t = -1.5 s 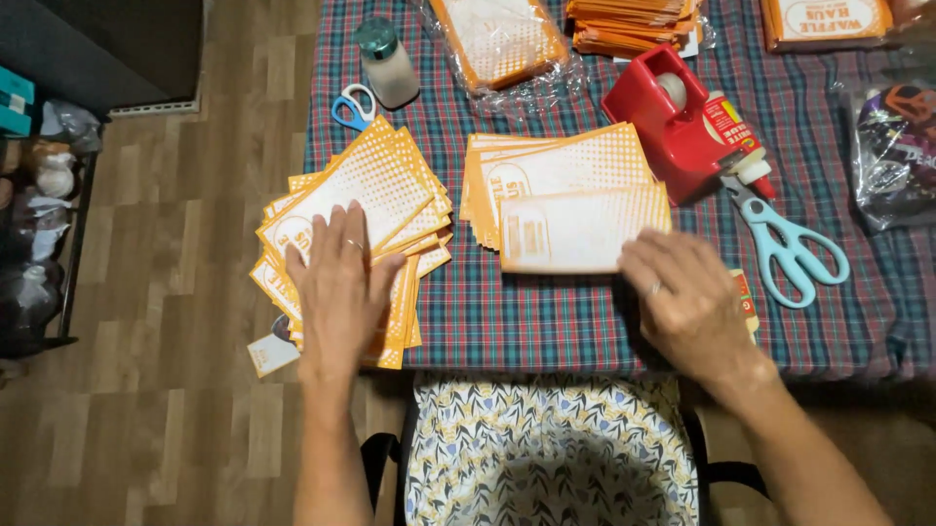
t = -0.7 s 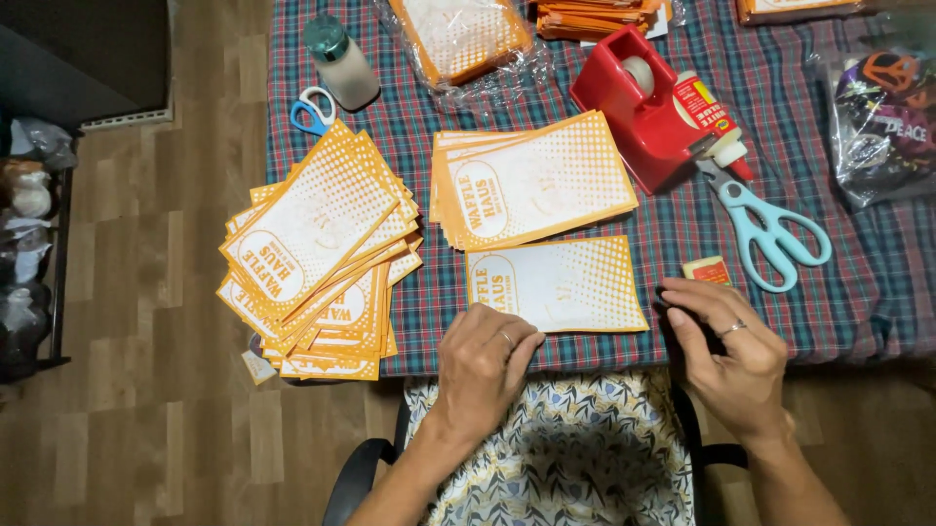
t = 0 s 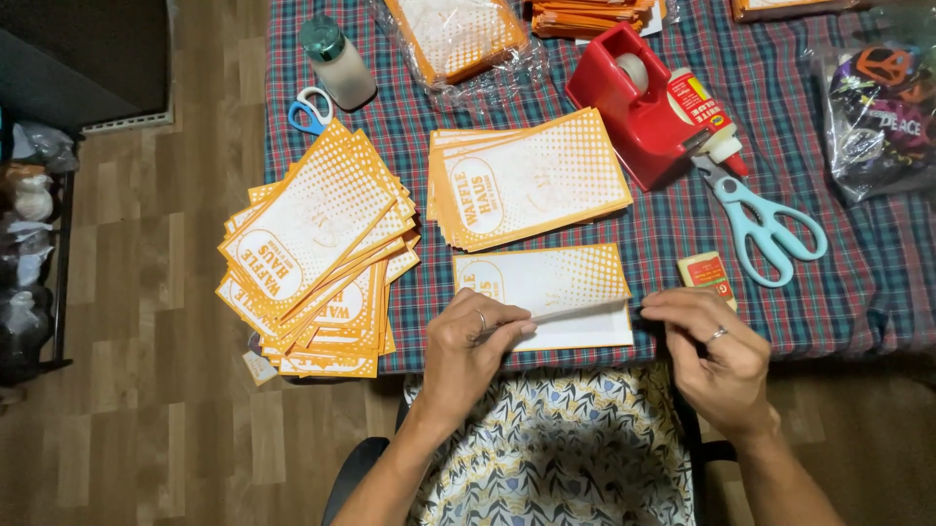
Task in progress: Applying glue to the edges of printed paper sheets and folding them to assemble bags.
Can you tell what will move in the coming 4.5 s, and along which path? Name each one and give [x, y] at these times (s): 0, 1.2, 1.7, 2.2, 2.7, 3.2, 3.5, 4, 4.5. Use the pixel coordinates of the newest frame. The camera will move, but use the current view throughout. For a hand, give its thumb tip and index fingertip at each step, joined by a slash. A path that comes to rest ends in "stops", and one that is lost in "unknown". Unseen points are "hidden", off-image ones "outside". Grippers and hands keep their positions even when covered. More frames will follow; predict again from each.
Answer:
orange and white printed paper bag sheet: [543, 295] [566, 281] [558, 282] stops
left hand: [534, 326]/[527, 317] [549, 333]/[540, 356] [498, 315]/[515, 301] [491, 331]/[501, 313] [492, 335]/[500, 320] [495, 344]/[509, 314] [497, 347]/[507, 319] [492, 345]/[510, 310] [499, 352]/[510, 318]
right hand: [674, 319]/[647, 314] [560, 374]/[548, 345] [524, 371]/[518, 349] [524, 377]/[506, 354] [528, 373]/[509, 357] [534, 371]/[510, 357] [533, 370]/[512, 354] [589, 371]/[601, 331] [610, 348]/[614, 327]

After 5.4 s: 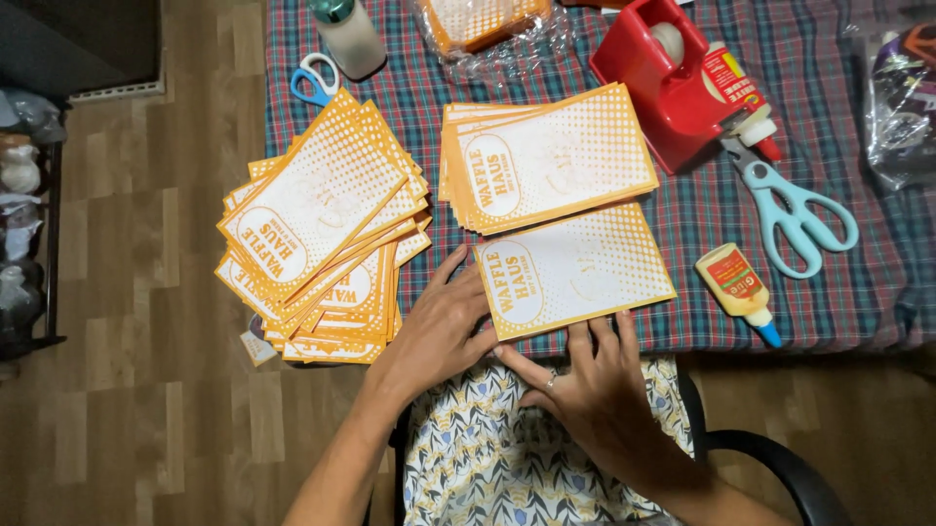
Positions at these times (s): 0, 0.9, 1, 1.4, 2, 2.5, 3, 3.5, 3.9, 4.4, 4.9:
small yellow glue bottle with blue tip: [734, 285] [734, 285] [734, 285] [750, 269] [692, 225] [700, 257] [677, 302] [531, 347] [708, 277] [722, 263] [722, 263]
orange and white printed paper bag sheet: [575, 270] [554, 258] [553, 263] [550, 259] [549, 245] [547, 247] [545, 246] [554, 251] [557, 267] [550, 273] [547, 270]
left hand: [510, 324]/[523, 298] [578, 306]/[604, 270] [582, 289]/[594, 260] [607, 285]/[563, 286] [615, 297]/[587, 213] [615, 297]/[586, 216] [594, 277]/[591, 238] [569, 253]/[587, 243] [603, 345]/[608, 343] [501, 343]/[512, 325] [478, 337]/[507, 319]
right hand: [521, 408]/[496, 348] [607, 373]/[633, 317] [664, 325]/[673, 301] [724, 281]/[748, 257] [677, 228]/[697, 212] [687, 266]/[705, 241] [667, 309]/[685, 286] [521, 345]/[533, 331] [715, 267]/[760, 239] [650, 323]/[638, 308] [637, 317]/[617, 296]

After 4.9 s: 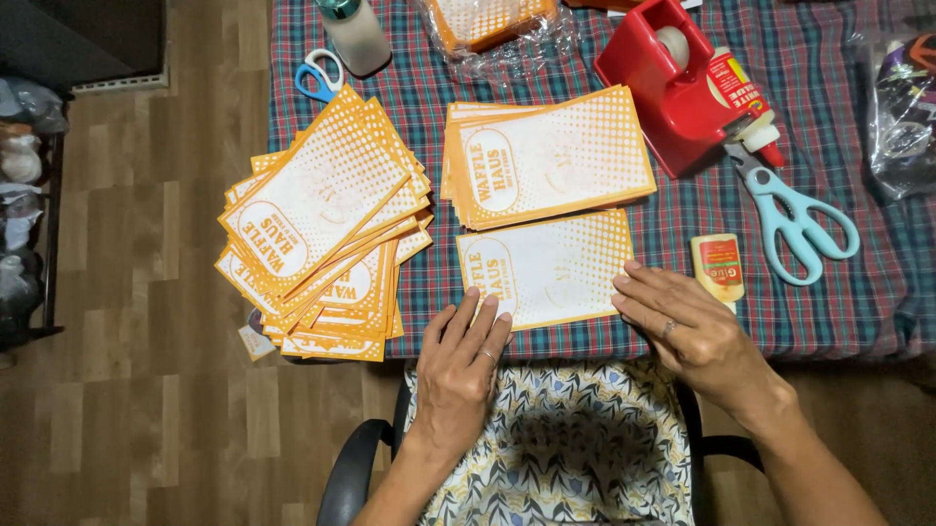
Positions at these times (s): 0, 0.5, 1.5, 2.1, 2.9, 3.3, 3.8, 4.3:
orange and white printed paper bag sheet: [547, 270] [548, 270] [550, 272] [558, 348] [334, 179] stops
orange and white printed paper bag sheet: [556, 152] [556, 152] [556, 152] [551, 154] [563, 279] [569, 269] [568, 271] [563, 261]
left hand: [477, 335]/[506, 319] [509, 337]/[510, 319] [480, 271]/[464, 235] [498, 367]/[556, 336] [539, 325]/[543, 307] [548, 310]/[546, 305] [599, 337]/[619, 317] [562, 309]/[569, 319]
right hand: [636, 319]/[616, 298] [627, 315]/[615, 295] [629, 313]/[610, 224] [605, 225]/[593, 188] [614, 327]/[584, 312] [708, 314]/[690, 322] [708, 286]/[676, 260] [567, 365]/[564, 328]

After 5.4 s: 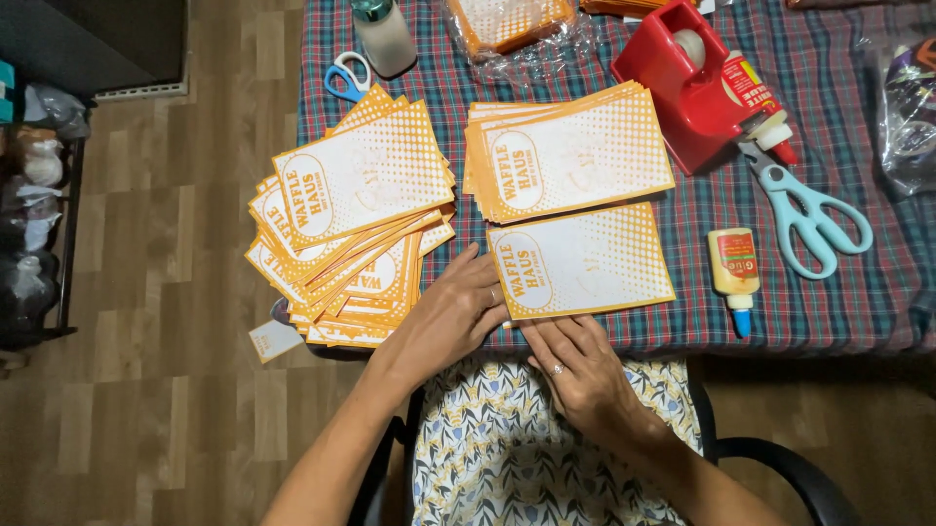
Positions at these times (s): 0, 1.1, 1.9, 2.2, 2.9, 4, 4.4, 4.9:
small yellow glue bottle with blue tip: [734, 269] [734, 269] [734, 269] [734, 269] [734, 269] [734, 269] [737, 266] [717, 222]
orange and white printed paper bag sheet: [581, 262] [581, 262] [583, 262] [584, 262] [580, 260] [577, 256] [571, 254] [571, 233]
left hand: [517, 309]/[524, 303] [514, 313]/[530, 297] [515, 320]/[532, 298] [515, 320]/[532, 294] [519, 313]/[533, 297] [586, 318]/[609, 291] [623, 286]/[592, 285] [621, 289]/[608, 210]
right hand: [527, 356]/[524, 325] [538, 353]/[526, 327] [615, 351]/[633, 312] [607, 350]/[624, 319] [517, 382]/[511, 332] [628, 359]/[654, 311] [730, 279]/[756, 229] [705, 234]/[719, 210]

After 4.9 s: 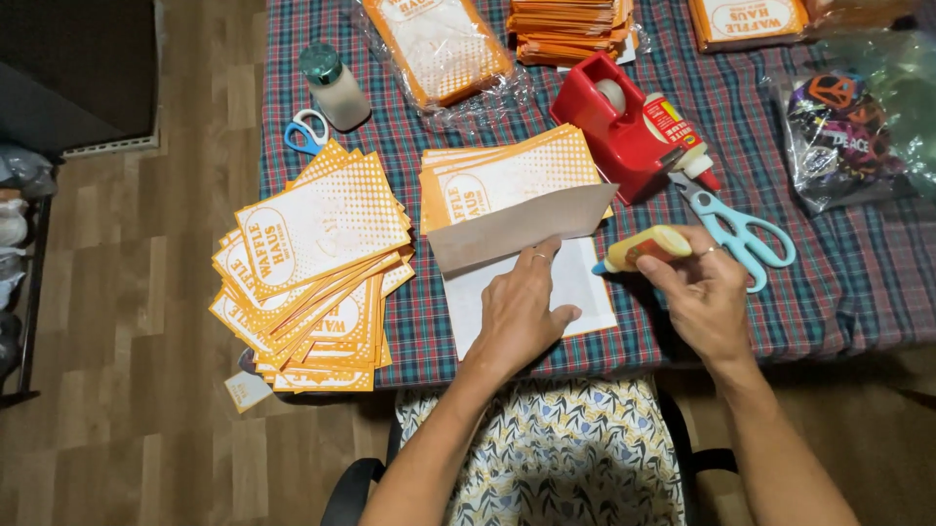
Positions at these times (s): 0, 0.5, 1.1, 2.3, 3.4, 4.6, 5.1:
small yellow glue bottle with blue tip: [646, 248] [642, 228] [667, 293] [672, 285] [676, 275] stops
orange and white printed paper bag sheet: [524, 264] [524, 263] [524, 267] [532, 290] [528, 290] [529, 296] [526, 347]
orange and white printed paper bag sheet: [521, 171] [521, 171] [521, 171] [521, 171] [521, 171] [521, 171] [527, 206]
left hand: [571, 314]/[553, 242] [573, 313]/[552, 246] [578, 313]/[558, 246] [585, 367]/[590, 360] [480, 359]/[494, 339] [424, 305]/[411, 265] [499, 369]/[521, 337]
right hand: [643, 258]/[652, 236] [635, 231]/[647, 216] [669, 304]/[677, 279] [678, 265]/[697, 246] [604, 333]/[593, 319] [603, 320]/[590, 237] [601, 232]/[564, 220]

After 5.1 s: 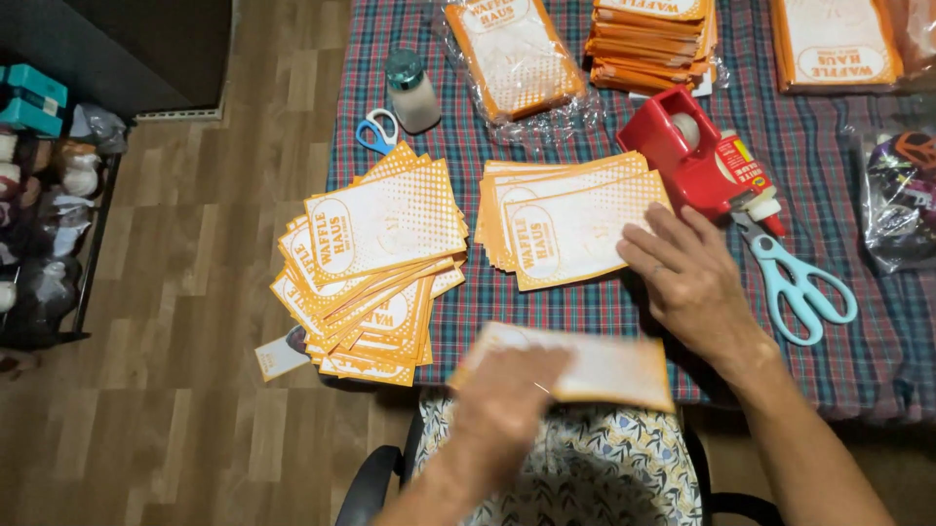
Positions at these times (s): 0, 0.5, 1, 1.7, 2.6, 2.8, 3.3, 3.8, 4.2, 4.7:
small yellow glue bottle with blue tip: [729, 316] [729, 316] [729, 316] [729, 316] [722, 310] [720, 315] [715, 288] [722, 352] [615, 373] [680, 346]
orange and white printed paper bag sheet: [567, 365] [395, 201] stops
orange and white printed paper bag sheet: [588, 229] [592, 321] [600, 314] [592, 320] [587, 307] [587, 305] [584, 307] [584, 306] [586, 304] [583, 314]
left hand: [543, 384]/[569, 356] [534, 308]/[525, 287] [552, 367]/[579, 356] [662, 421]/[670, 415] [623, 334]/[613, 293] [635, 351]/[619, 276] [638, 357]/[611, 291] [632, 359]/[615, 282] [603, 316]/[623, 293] [613, 332]/[625, 321]
right hand: [656, 263]/[621, 246] [634, 368]/[625, 338] [705, 357]/[687, 326] [675, 360]/[627, 297] [708, 319]/[725, 301] [708, 323]/[727, 304] [690, 289]/[709, 274] [713, 361]/[726, 341] [598, 387]/[609, 361] [683, 351]/[692, 333]

